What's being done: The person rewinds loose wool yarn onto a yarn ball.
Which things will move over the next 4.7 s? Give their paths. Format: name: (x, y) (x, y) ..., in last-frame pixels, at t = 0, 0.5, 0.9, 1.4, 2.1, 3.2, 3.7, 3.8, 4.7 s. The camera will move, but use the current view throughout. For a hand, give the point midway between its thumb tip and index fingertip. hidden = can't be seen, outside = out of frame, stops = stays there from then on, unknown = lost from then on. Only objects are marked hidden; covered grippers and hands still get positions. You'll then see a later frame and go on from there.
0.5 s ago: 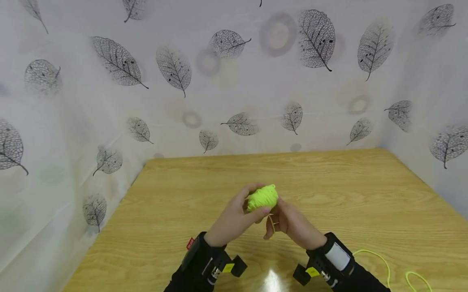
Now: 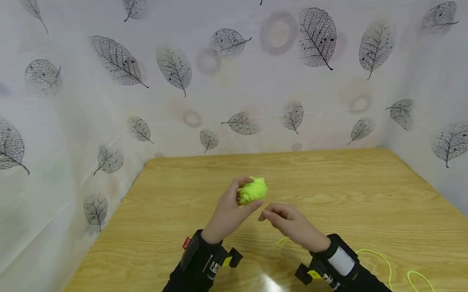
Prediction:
neon yellow yarn ball with loose strand: (253, 191) (254, 200) (268, 221) (274, 224) (256, 192) (271, 219) (274, 221) (275, 221) (241, 179)
left hand: (258, 190) (260, 199) (270, 217) (271, 214) (251, 188) (271, 209) (274, 213) (273, 213) (236, 177)
right hand: (262, 215) (280, 212) (290, 205) (282, 202) (265, 214) (278, 209) (280, 203) (280, 202) (263, 214)

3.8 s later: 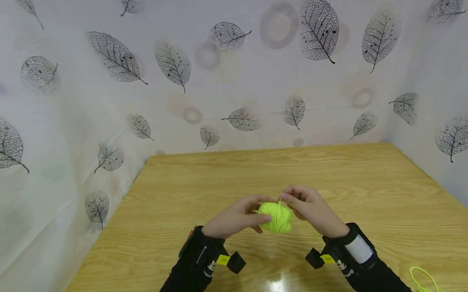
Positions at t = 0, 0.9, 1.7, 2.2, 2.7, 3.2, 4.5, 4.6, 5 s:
neon yellow yarn ball with loose strand: (276, 218) (242, 177) (243, 191) (265, 220) (270, 227) (262, 195) (265, 209) (266, 212) (272, 220)
left hand: (274, 210) (236, 174) (244, 187) (268, 215) (268, 219) (257, 191) (265, 206) (266, 208) (270, 216)
right hand: (281, 199) (264, 211) (277, 216) (289, 199) (288, 195) (268, 210) (283, 202) (286, 199) (289, 195)

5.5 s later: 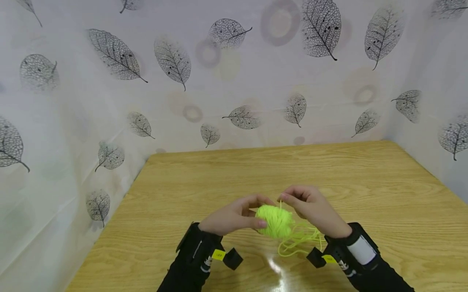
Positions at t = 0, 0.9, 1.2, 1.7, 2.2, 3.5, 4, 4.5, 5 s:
neon yellow yarn ball with loose strand: (274, 221) (258, 188) (256, 189) (265, 204) (271, 213) (256, 185) (241, 174) (236, 175) (250, 194)
left hand: (271, 214) (254, 185) (254, 186) (265, 200) (270, 208) (251, 182) (236, 173) (233, 174) (250, 190)
right hand: (281, 199) (264, 214) (265, 220) (279, 207) (285, 199) (275, 203) (263, 223) (271, 231) (283, 214)

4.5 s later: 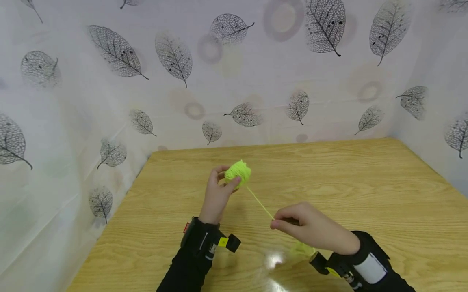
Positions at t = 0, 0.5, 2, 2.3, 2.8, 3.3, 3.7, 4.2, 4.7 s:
neon yellow yarn ball with loose strand: (238, 174) (252, 192) (267, 199) (260, 186) (254, 186) (261, 202) (270, 217) (279, 234) (275, 216)
left hand: (235, 172) (252, 188) (263, 194) (256, 183) (253, 184) (263, 199) (271, 213) (279, 228) (271, 210)
right hand: (273, 229) (285, 213) (280, 206) (269, 214) (275, 219) (291, 207) (300, 196) (295, 191) (283, 200)

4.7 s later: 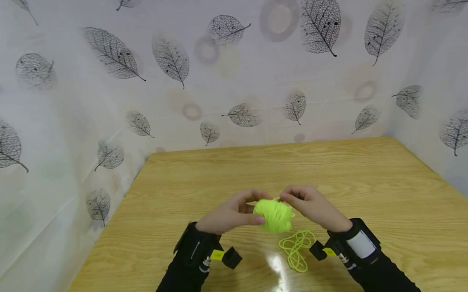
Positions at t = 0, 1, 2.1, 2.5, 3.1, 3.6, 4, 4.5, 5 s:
neon yellow yarn ball with loose strand: (273, 216) (252, 182) (263, 207) (269, 218) (272, 221) (264, 193) (253, 181) (252, 184) (257, 196)
left hand: (269, 210) (250, 181) (263, 204) (267, 214) (268, 214) (259, 190) (249, 179) (248, 182) (256, 191)
right hand: (281, 200) (268, 222) (309, 190) (312, 182) (290, 191) (272, 209) (270, 218) (277, 217) (291, 208)

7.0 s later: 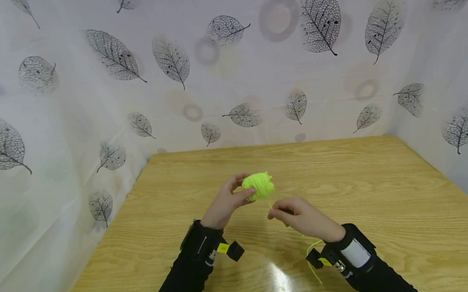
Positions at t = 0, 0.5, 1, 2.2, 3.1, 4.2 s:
neon yellow yarn ball with loose strand: (257, 187) (253, 187) (260, 199) (272, 224) (261, 190) (264, 205)
left hand: (253, 183) (250, 184) (259, 195) (270, 217) (257, 188) (263, 202)
right hand: (269, 216) (275, 215) (287, 202) (287, 197) (271, 214) (293, 196)

